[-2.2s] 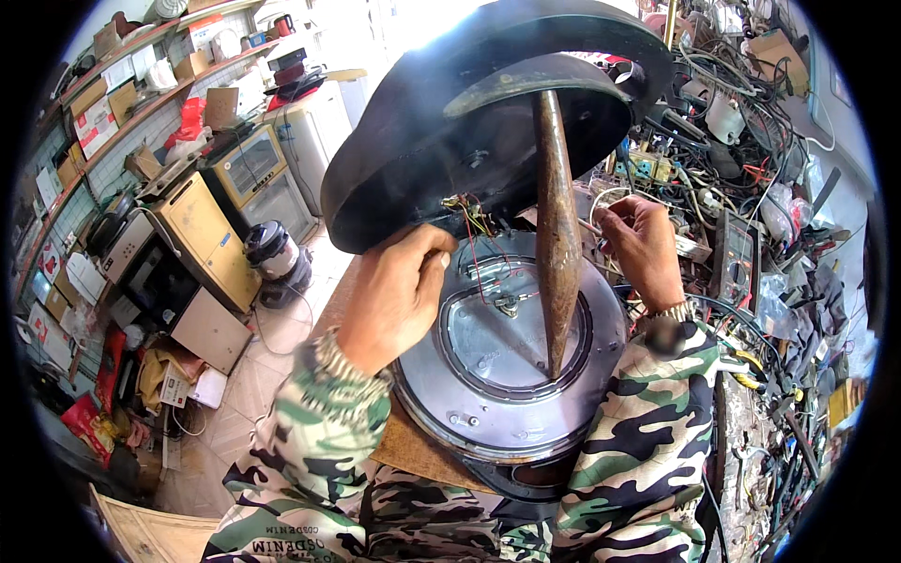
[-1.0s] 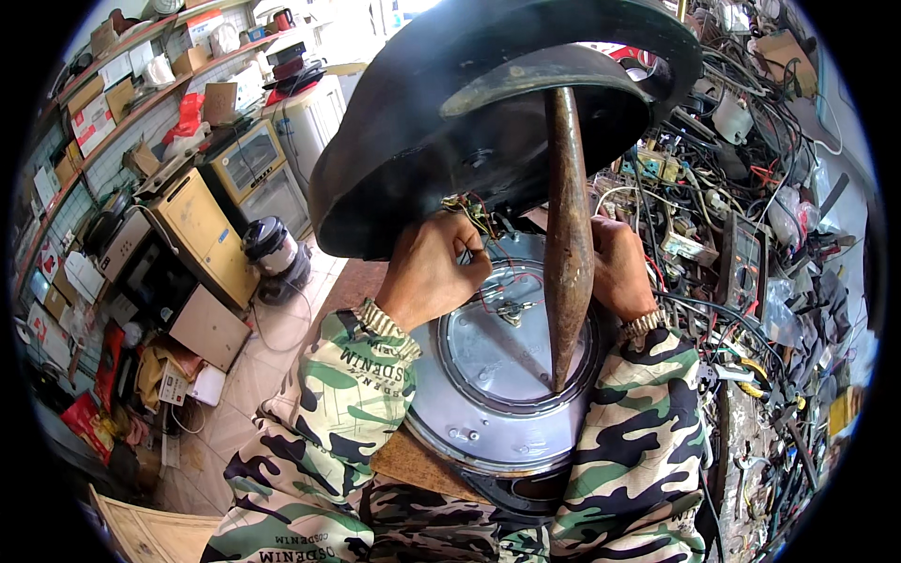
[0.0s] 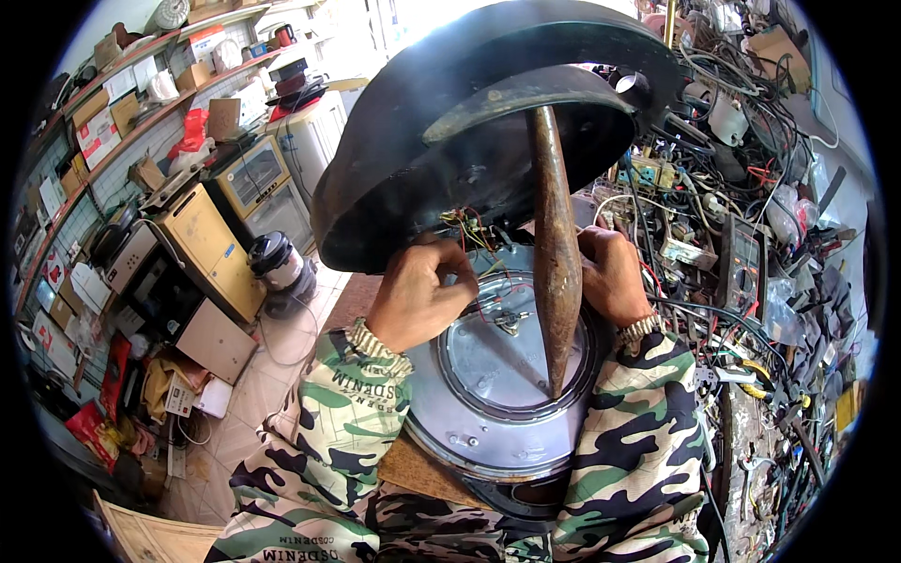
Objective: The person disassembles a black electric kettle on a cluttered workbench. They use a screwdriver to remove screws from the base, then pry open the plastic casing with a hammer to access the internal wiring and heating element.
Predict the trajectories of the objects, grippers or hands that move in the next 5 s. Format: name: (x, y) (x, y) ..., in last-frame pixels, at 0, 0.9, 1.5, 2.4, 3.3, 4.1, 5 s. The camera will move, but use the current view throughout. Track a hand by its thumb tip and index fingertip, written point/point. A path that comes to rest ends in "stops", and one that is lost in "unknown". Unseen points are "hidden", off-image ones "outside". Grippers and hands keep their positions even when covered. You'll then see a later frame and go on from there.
left hand: (472, 275)/(462, 276) (469, 242)/(463, 218) (462, 250)/(461, 254) (465, 271)/(463, 273) (464, 264)/(462, 271) (475, 241)/(466, 243) (461, 232)/(456, 247)
right hand: (568, 250)/(571, 249) (569, 251)/(571, 250) (566, 255)/(562, 249) (503, 235)/(503, 228) (492, 237)/(491, 233) (492, 257)/(483, 250) (743, 268)/(741, 285)

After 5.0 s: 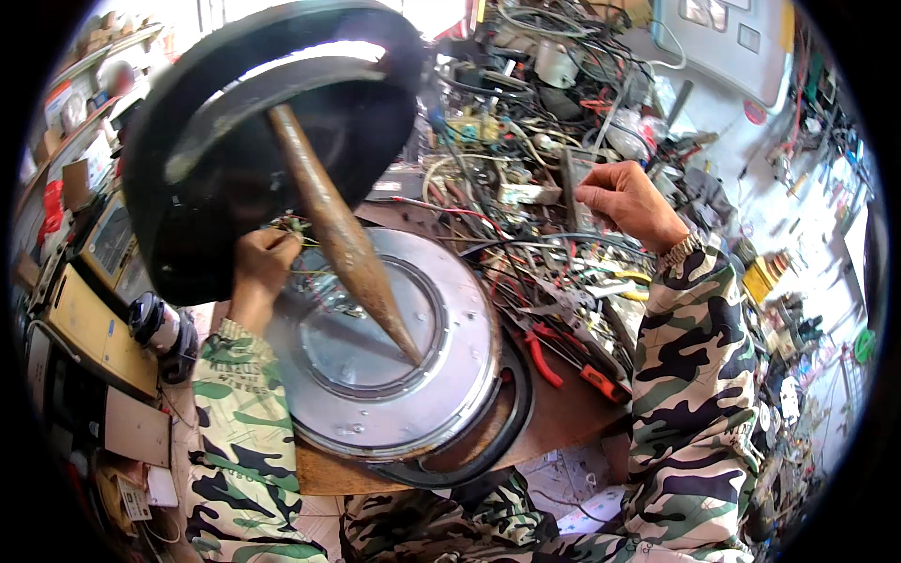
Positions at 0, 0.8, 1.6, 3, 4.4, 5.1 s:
bundle of thin colored wires: (293, 229) (282, 260) hidden hidden (305, 230) (303, 228)
left hand: (291, 238)/(291, 253) (279, 237)/(287, 239) (259, 226)/(262, 235) (259, 228)/(260, 238) (304, 239)/(303, 242) (308, 241)/(298, 241)
right hand: (573, 191)/(577, 207) (635, 413)/(639, 399) (604, 459)/(612, 454) (673, 469)/(682, 463) (642, 234)/(645, 231) (566, 294)/(581, 287)

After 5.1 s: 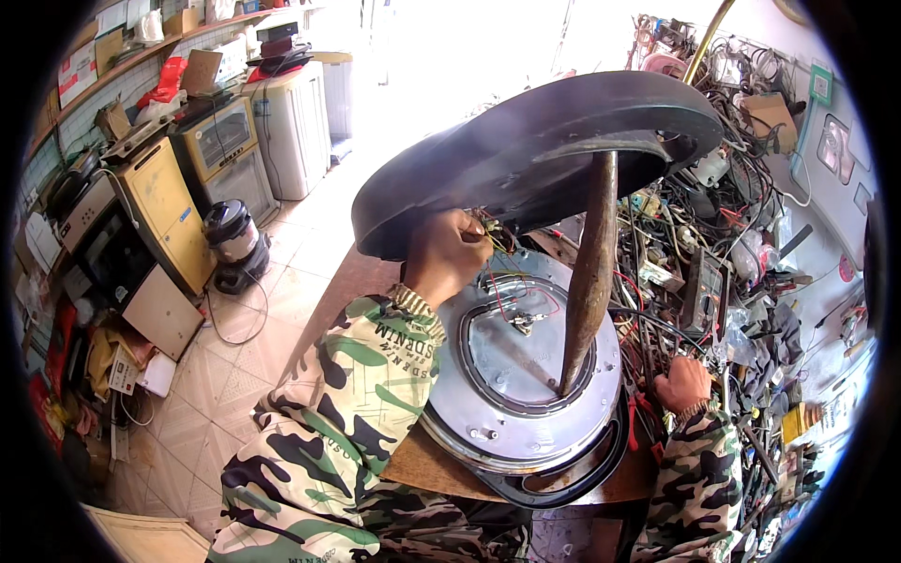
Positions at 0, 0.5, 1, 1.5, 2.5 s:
dark metal scissors: hidden (691, 409) (690, 408) (630, 325) (541, 250)
right hand: (665, 378)/(677, 377) (688, 391)/(686, 398) (697, 417)/(699, 404) (638, 352)/(650, 336) (586, 281)/(596, 254)

